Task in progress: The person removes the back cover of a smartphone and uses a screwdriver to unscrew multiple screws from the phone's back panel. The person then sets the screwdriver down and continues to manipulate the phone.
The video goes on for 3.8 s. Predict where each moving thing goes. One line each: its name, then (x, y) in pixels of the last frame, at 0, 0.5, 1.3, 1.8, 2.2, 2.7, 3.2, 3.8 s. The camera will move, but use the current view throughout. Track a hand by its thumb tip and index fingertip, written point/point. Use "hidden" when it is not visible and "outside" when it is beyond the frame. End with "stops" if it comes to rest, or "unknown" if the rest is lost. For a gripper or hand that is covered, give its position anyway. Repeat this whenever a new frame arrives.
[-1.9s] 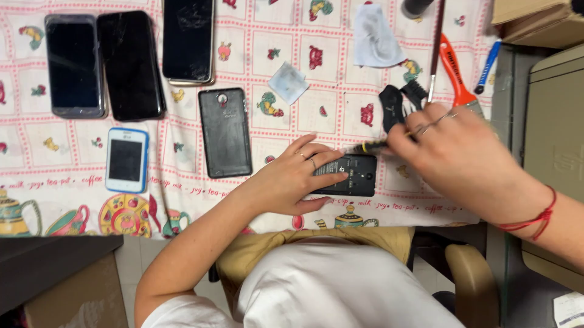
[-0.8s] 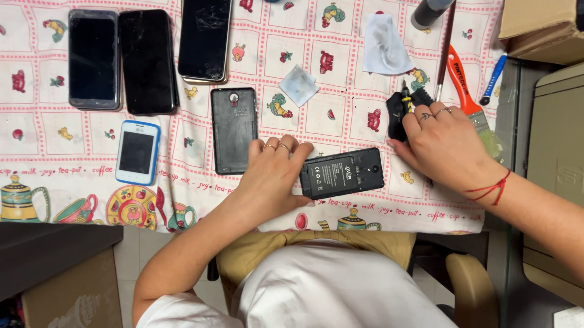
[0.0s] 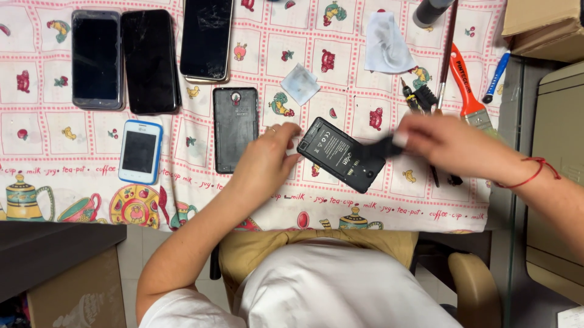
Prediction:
black smartphone with open back: (341, 155) (342, 163) (348, 173) (351, 177) (352, 177) (350, 178) (354, 178) (355, 180)
black phone battery: (334, 149) (342, 156) (349, 167) (352, 170) (352, 171) (352, 170) (355, 172) (355, 174)
flat black pry tool: (388, 147) (373, 215) (389, 129) (380, 142) (397, 137) (393, 134) (381, 144) (388, 145)
left hand: (296, 158)/(298, 135) (317, 164)/(332, 142) (331, 220)/(346, 154) (334, 224)/(350, 160) (334, 224)/(351, 160) (334, 226)/(351, 160) (335, 225)/(353, 161) (338, 226)/(352, 154)
right hand: (403, 139)/(404, 148) (388, 198)/(390, 207) (416, 126)/(413, 124) (392, 148)/(392, 141) (397, 147)/(414, 145) (392, 144)/(389, 124) (386, 149)/(375, 138) (387, 143)/(381, 143)

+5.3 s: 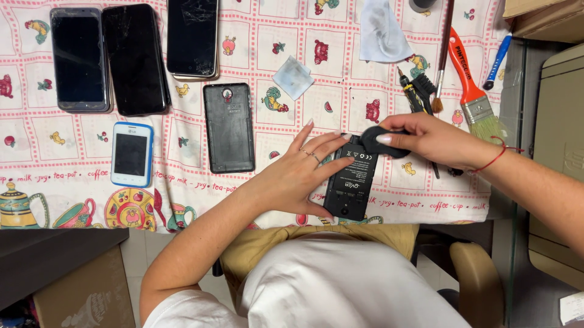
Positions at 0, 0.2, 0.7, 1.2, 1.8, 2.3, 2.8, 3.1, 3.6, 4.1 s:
black smartphone with open back: (351, 178) (351, 176) (358, 162) (395, 142) (395, 142) (372, 140) (339, 132) (327, 120) (326, 112) (322, 138)
black phone battery: (354, 171) (354, 169) (371, 180) (295, 69) (317, 85) (224, 113) stops
yellow and black screwdriver: (418, 108) (418, 108) (418, 108) (418, 108) (418, 108) (418, 108) (418, 108) (418, 108) (418, 108) (408, 70)
flat black pry tool: (386, 142) (386, 135) (398, 127) (439, 124) (468, 143) (420, 118) (400, 94) (439, 61) (444, 69) (438, 73)
left hand: (331, 224)/(354, 160) (332, 219)/(349, 166) (342, 180)/(356, 186) (276, 62)/(285, 60) (302, 74)/(314, 60) (359, 189)/(377, 150) (343, 187)/(344, 183) (312, 173)/(327, 162) (330, 153)/(316, 130) (326, 185)/(339, 124)
right hand: (381, 137)/(372, 142) (382, 133)/(373, 136) (395, 122)/(389, 127) (437, 119)/(433, 129) (472, 138)/(458, 139) (418, 109)/(416, 122) (398, 84)/(396, 97) (444, 53)/(462, 58) (399, 101)/(436, 95) (419, 84)/(438, 88)

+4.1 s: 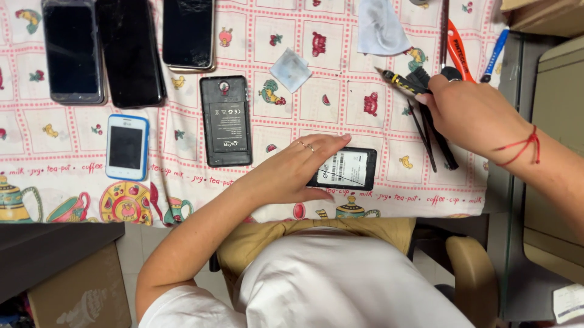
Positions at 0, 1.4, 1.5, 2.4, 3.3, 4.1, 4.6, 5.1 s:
black smartphone with open back: (335, 168) (339, 164) (340, 162) (342, 168) (348, 169) (324, 170) (320, 161) (328, 166)
yellow and black screwdriver: (422, 95) (385, 131) (385, 133) (377, 147) (378, 150) (424, 119) (440, 117) (400, 132)
left hand: (332, 201)/(346, 141) (323, 184)/(323, 140) (325, 186)/(323, 142) (328, 197)/(330, 147) (327, 195)/(330, 147) (294, 179)/(308, 135) (331, 178)/(305, 133) (297, 215)/(334, 139)
right hand: (427, 99)/(446, 103) (380, 141)/(395, 128) (377, 141)/(396, 130) (364, 152)/(375, 138) (390, 154)/(366, 155) (430, 124)/(417, 129) (440, 115)/(439, 123) (386, 142)/(411, 132)

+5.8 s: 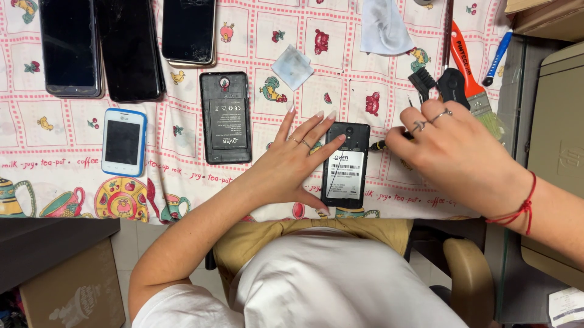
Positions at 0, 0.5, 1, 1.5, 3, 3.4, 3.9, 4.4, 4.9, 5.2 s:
right hand: (419, 137)/(409, 140) (402, 151)/(399, 145) (410, 141)/(395, 130) (409, 137)/(398, 130) (414, 139)/(387, 117) (398, 143)/(403, 133) (411, 144)/(406, 148) (413, 148)/(396, 151) (381, 160)/(407, 144) (410, 142)/(391, 132)

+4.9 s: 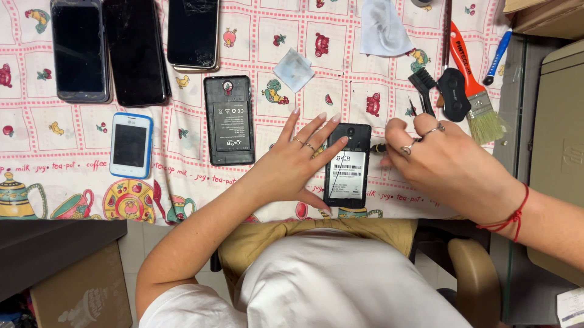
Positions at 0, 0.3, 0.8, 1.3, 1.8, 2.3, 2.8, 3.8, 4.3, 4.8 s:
yellow and black screwdriver: (406, 148) (405, 145) (405, 146) (406, 146) (406, 145) (407, 140) (407, 140) (404, 93) (411, 92) (412, 91)
right hand: (382, 159)/(407, 143) (410, 141)/(391, 131) (415, 144)/(397, 142) (409, 141)/(376, 130) (411, 145)/(402, 143) (409, 142)/(404, 141) (410, 141)/(405, 140) (430, 105)/(409, 89) (425, 105)/(407, 94) (429, 100)/(409, 87)

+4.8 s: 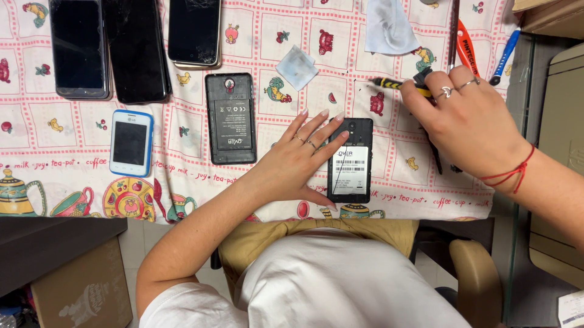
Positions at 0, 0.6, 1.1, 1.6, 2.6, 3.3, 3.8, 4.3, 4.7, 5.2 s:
yellow and black screwdriver: (417, 90) (410, 114) (401, 136) (401, 143) (397, 145) stops
left hand: (333, 208)/(346, 134) (332, 209)/(338, 125) (333, 212)/(340, 127) (332, 210)/(342, 130) (330, 209)/(350, 138) stops
right hand: (434, 100)/(414, 86) (398, 118)/(426, 116) (413, 133)/(404, 138) (377, 156)/(399, 141) (402, 144)/(397, 139) (371, 162)/(378, 117) (388, 155)/(369, 135) (397, 148)/(381, 152) (389, 151)/(382, 141) (401, 145)/(388, 141)

